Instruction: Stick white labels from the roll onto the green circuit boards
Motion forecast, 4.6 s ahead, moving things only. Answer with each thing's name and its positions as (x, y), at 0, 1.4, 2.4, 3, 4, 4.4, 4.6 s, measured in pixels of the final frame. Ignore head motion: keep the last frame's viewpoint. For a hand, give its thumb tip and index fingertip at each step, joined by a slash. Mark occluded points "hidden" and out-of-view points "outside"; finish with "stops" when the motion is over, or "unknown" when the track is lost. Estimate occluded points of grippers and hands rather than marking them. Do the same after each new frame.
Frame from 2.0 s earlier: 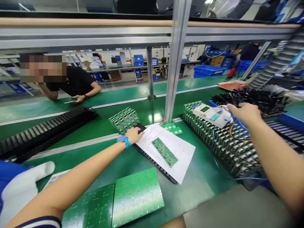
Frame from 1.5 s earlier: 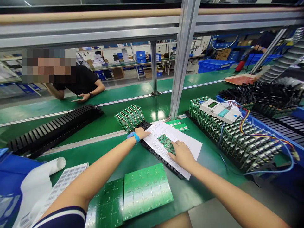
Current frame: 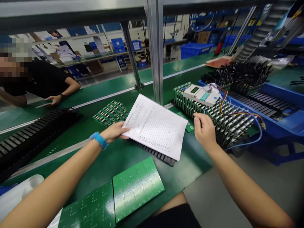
printed paper form: (156, 127) (162, 119) hidden hidden hidden (65, 188) (65, 188)
sheet of white labels: (56, 220) (56, 220) (66, 215) outside outside outside outside
left hand: (133, 128)/(133, 124) (11, 194)/(35, 181) outside outside outside outside outside
right hand: (193, 120)/(191, 115) (163, 107)/(164, 106) (46, 202)/(49, 185) outside outside (56, 219)/(68, 216) (58, 217)/(67, 216)

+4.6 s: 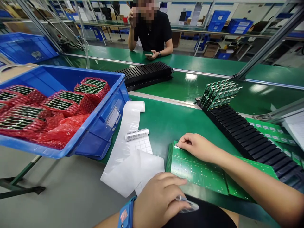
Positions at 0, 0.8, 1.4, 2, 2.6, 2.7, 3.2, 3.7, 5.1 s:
sheet of white labels: (187, 205) (192, 191) (206, 205) (225, 223) (233, 219) (234, 218) (218, 209) (224, 209) (245, 219)
left hand: (191, 207)/(188, 203) (178, 179)/(187, 183) (178, 181)/(178, 197) (198, 198)/(194, 208) (198, 195)/(203, 195) (195, 191)/(201, 193) (189, 185)/(189, 178) (185, 178)/(183, 188) (207, 197)/(208, 198)
right hand: (178, 144)/(179, 148) (187, 146)/(181, 139) (194, 166)/(195, 171) (198, 151)/(200, 153) (208, 152)/(203, 149) (212, 155)/(208, 153) (200, 188)/(200, 196) (209, 189)/(208, 196) (227, 152)/(222, 144)

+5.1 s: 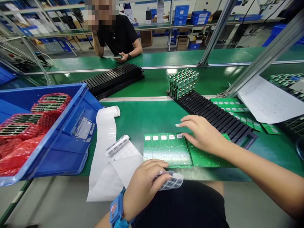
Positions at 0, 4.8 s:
sheet of white labels: (171, 181) (165, 192)
left hand: (168, 175)/(170, 176) (175, 177)/(161, 149)
right hand: (185, 132)/(180, 127) (216, 142)/(214, 134)

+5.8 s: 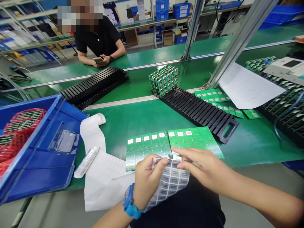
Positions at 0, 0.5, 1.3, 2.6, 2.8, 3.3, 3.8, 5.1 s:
sheet of white labels: (169, 179) (174, 177) (179, 180) (181, 177) (179, 179) (178, 177) (177, 177) (187, 182)
left hand: (165, 158)/(165, 165) (170, 157)/(171, 160) (180, 158)/(183, 159) (179, 157)/(186, 155) (180, 158)/(188, 155) (174, 157)/(175, 159) (174, 158)/(172, 165) (186, 171)/(188, 171)
right hand: (180, 164)/(171, 152) (188, 155)/(186, 157) (197, 131)/(200, 134) (205, 134)/(201, 129) (188, 156)/(182, 150) (185, 159)/(180, 158) (187, 160)/(180, 161) (217, 140)/(219, 136)

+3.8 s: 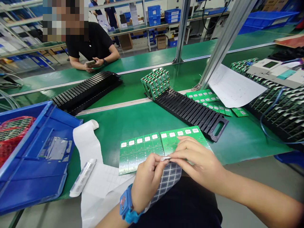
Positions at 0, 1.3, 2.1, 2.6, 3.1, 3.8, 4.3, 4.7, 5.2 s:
sheet of white labels: (166, 177) (177, 182) (176, 183) (166, 184) (163, 186) (171, 185) (171, 188) (165, 191) (161, 189)
left hand: (164, 159)/(163, 167) (176, 171)/(178, 171) (176, 171)/(178, 170) (167, 171)/(170, 170) (165, 166)/(168, 165) (168, 173)/(168, 175) (172, 176)/(174, 174) (163, 173)/(169, 171) (157, 170)/(160, 174)
right hand: (174, 161)/(168, 162) (205, 139)/(208, 135) (197, 145)/(190, 145) (177, 171)/(182, 173) (178, 173)/(172, 158) (189, 148)/(190, 153) (186, 147)/(189, 150) (180, 146)/(172, 141) (178, 150)/(173, 152)

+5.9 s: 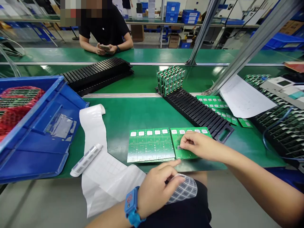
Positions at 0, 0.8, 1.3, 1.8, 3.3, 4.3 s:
sheet of white labels: (182, 189) (163, 189) (151, 182) (146, 185) (137, 187) (134, 180)
left hand: (181, 177)/(178, 184) (155, 172)/(159, 166) (149, 165)/(144, 152) (143, 163)/(147, 163) (135, 168)/(140, 166) (128, 165)/(138, 159)
right hand: (182, 143)/(185, 149) (170, 143)/(164, 139) (170, 147)/(166, 147) (154, 164)/(151, 168) (159, 143)/(156, 136) (148, 153)/(140, 147)

